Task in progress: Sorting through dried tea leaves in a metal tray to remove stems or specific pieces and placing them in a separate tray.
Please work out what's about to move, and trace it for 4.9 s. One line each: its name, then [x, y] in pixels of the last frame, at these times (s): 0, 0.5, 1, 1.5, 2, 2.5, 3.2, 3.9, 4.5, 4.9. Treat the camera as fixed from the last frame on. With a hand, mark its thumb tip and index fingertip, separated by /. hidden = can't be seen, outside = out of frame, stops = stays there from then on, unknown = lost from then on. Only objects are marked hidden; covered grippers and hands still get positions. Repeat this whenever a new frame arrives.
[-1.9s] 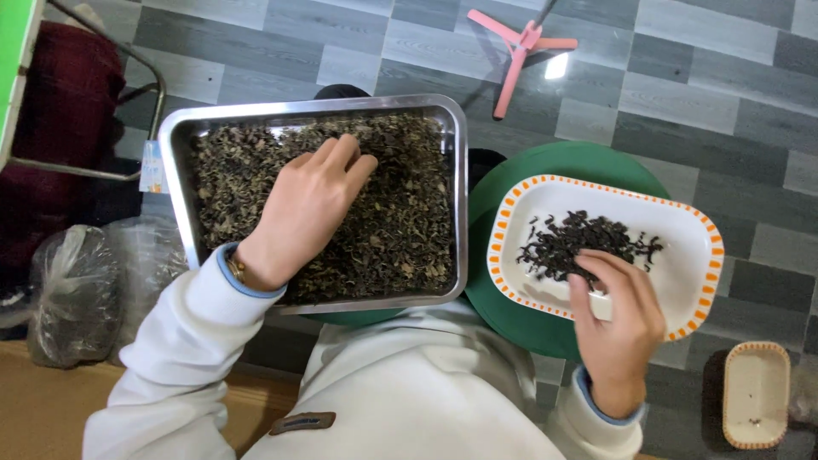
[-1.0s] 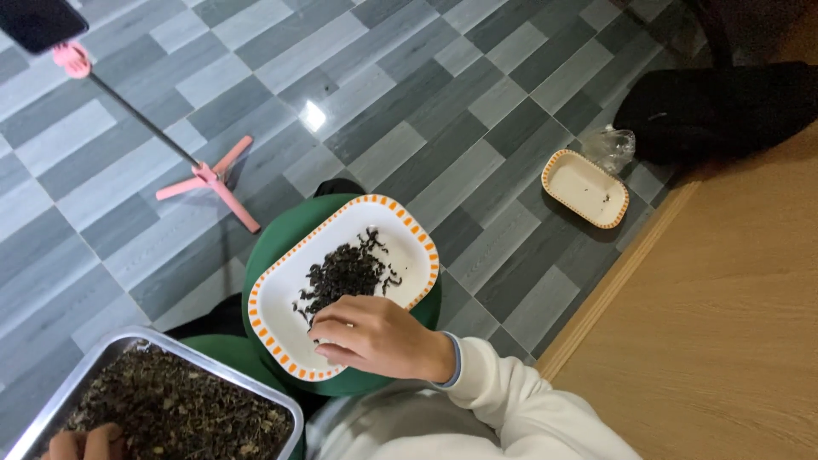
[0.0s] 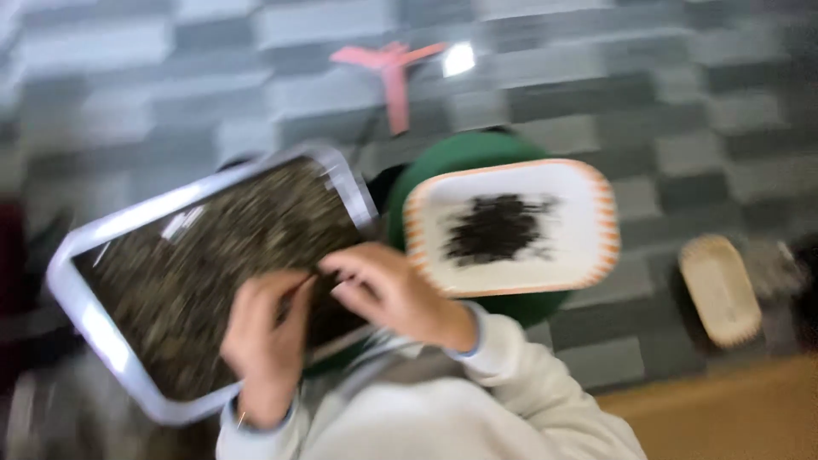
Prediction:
small dark tea leaf piece: [316, 272] [301, 290] [315, 289] [329, 287] hidden hidden hidden hidden hidden hidden
left hand: [307, 281]/[302, 278] [303, 294]/[290, 288] [298, 300]/[307, 295] [295, 316]/[280, 315] [279, 335]/[229, 310] [276, 315]/[237, 277] [273, 306]/[237, 266] [246, 301]/[232, 267] [264, 287]/[253, 270] [277, 282]/[275, 271]
right hand: [339, 287]/[325, 263] [306, 290]/[299, 279] [317, 289]/[323, 293] [330, 283]/[331, 284] [313, 297]/[309, 272] [304, 302]/[293, 252] [298, 293]/[279, 258] [297, 289]/[282, 265] [293, 287]/[283, 268] [286, 274]/[276, 264]

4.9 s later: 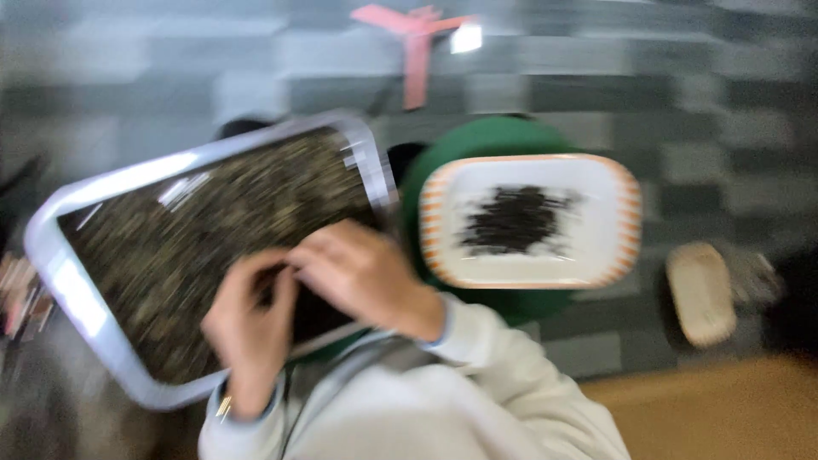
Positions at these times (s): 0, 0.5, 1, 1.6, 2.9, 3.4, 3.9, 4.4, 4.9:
left hand: [283, 268]/[282, 257] [275, 258]/[269, 252] [267, 263]/[264, 254] [284, 271]/[282, 267] [183, 246]/[178, 244] [188, 227]/[193, 201] [200, 225]/[201, 201] unknown
right hand: [297, 262]/[287, 251] [318, 249]/[320, 257] [323, 255]/[324, 260] [330, 267]/[332, 270] [539, 239]/[545, 242] [531, 235]/[537, 239] [521, 241]/[527, 241] [418, 283]/[424, 283] [386, 280]/[394, 279]

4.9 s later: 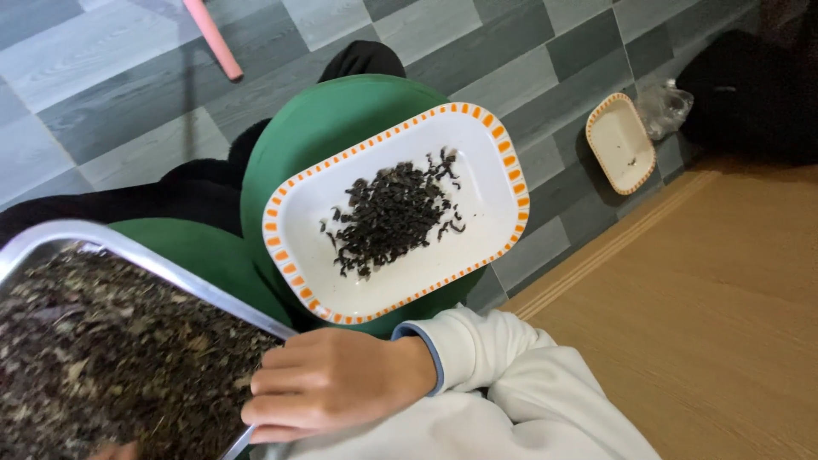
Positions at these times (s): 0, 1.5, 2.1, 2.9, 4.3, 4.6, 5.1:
left hand: [161, 415]/[155, 415] [225, 417]/[189, 416] [157, 447]/outside [179, 451]/[147, 456] outside outside outside
right hand: [246, 436]/[263, 411] [338, 321]/[332, 305] [337, 297]/[334, 285] [132, 375]/[136, 374] [403, 231]/[401, 238] [284, 375]/[271, 375] outside

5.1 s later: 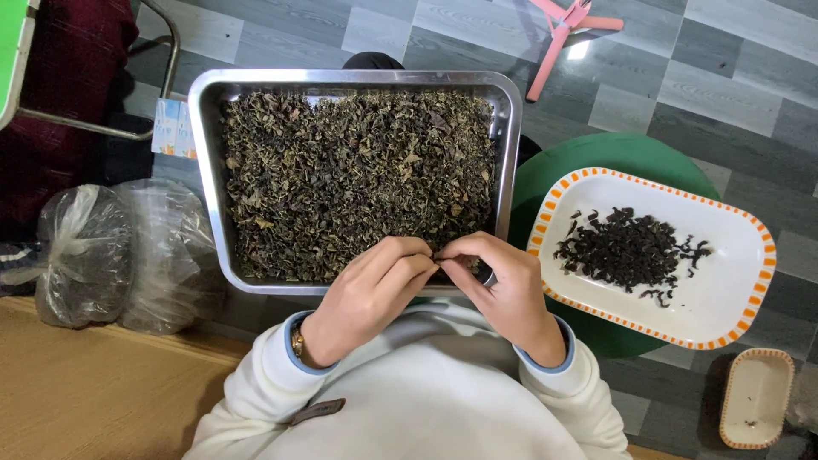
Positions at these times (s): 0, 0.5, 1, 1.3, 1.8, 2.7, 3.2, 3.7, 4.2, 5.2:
small dark tea leaf piece: [436, 258] [578, 247] hidden hidden hidden hidden hidden hidden hidden hidden
curled dried tea leaf: hidden hidden hidden hidden hidden [369, 139] [358, 165] [388, 210] [424, 233] hidden
left hand: [429, 263]/[433, 265] [361, 150]/[362, 141] [370, 125]/[366, 115] [351, 123]/[381, 103] [376, 139]/[391, 112] [369, 148]/[367, 133] [355, 171]/[365, 150] [385, 214]/[391, 196] [416, 237]/[422, 221] [391, 154]/[385, 141]
right hand: [443, 253]/[438, 250] [586, 248]/[590, 248] [653, 257]/[658, 250] [632, 256]/[635, 249] [626, 257]/[631, 249] [610, 256]/[614, 248] [552, 257]/[551, 247] [446, 257]/[442, 240] [431, 229]/[428, 235] [649, 269]/[658, 269]

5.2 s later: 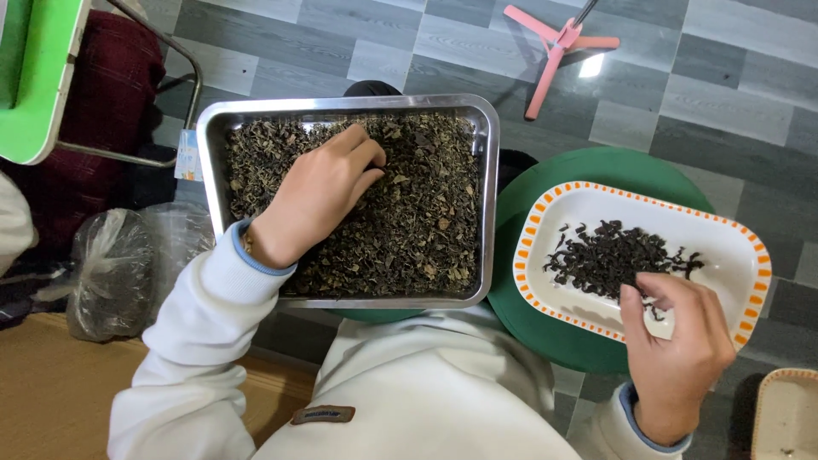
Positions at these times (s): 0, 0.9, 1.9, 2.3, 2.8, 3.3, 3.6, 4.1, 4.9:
left hand: [382, 174]/[376, 162] [416, 277]/[427, 270] [363, 269]/[336, 227] [367, 264]/[365, 222] [381, 261]/[390, 218] [358, 246]/[303, 180] [356, 232]/[317, 164] [364, 235]/[344, 169] [383, 241]/[371, 177]
right hand: [636, 280]/[644, 279] [425, 281]/[418, 262] [539, 279]/[555, 261] [417, 266]/[424, 215] [416, 246]/[409, 219] [407, 268]/[414, 206] [406, 264]/[410, 202] [404, 263]/[410, 204] [401, 236]/[403, 207]

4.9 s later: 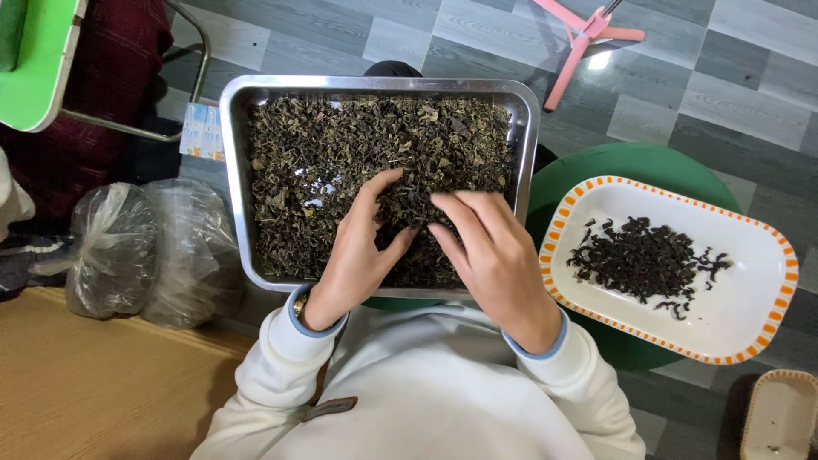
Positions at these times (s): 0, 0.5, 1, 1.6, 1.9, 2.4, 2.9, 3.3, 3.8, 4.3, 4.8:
thin dried tea stem piece: hidden [419, 207] [427, 210] [483, 228] [479, 228] hidden hidden hidden hidden hidden hidden
left hand: [408, 229]/[400, 162] [415, 230]/[405, 172] [408, 222]/[402, 183] [408, 217]/[409, 183] [403, 220]/[404, 182] [394, 212]/[399, 198] [396, 210]/[399, 205] [395, 208]/[397, 204] [391, 209]/[394, 203] [398, 210]/[400, 200] [400, 220]/[407, 215]
right hand: [429, 226]/[433, 195] [423, 210]/[422, 198] [430, 207]/[429, 204] [487, 225]/[481, 221] [485, 228]/[480, 221] [748, 289]/[757, 283] [486, 243]/[490, 230] [418, 216]/[415, 207] [421, 213]/[420, 210] [480, 231]/[478, 228] [698, 289]/[703, 286]

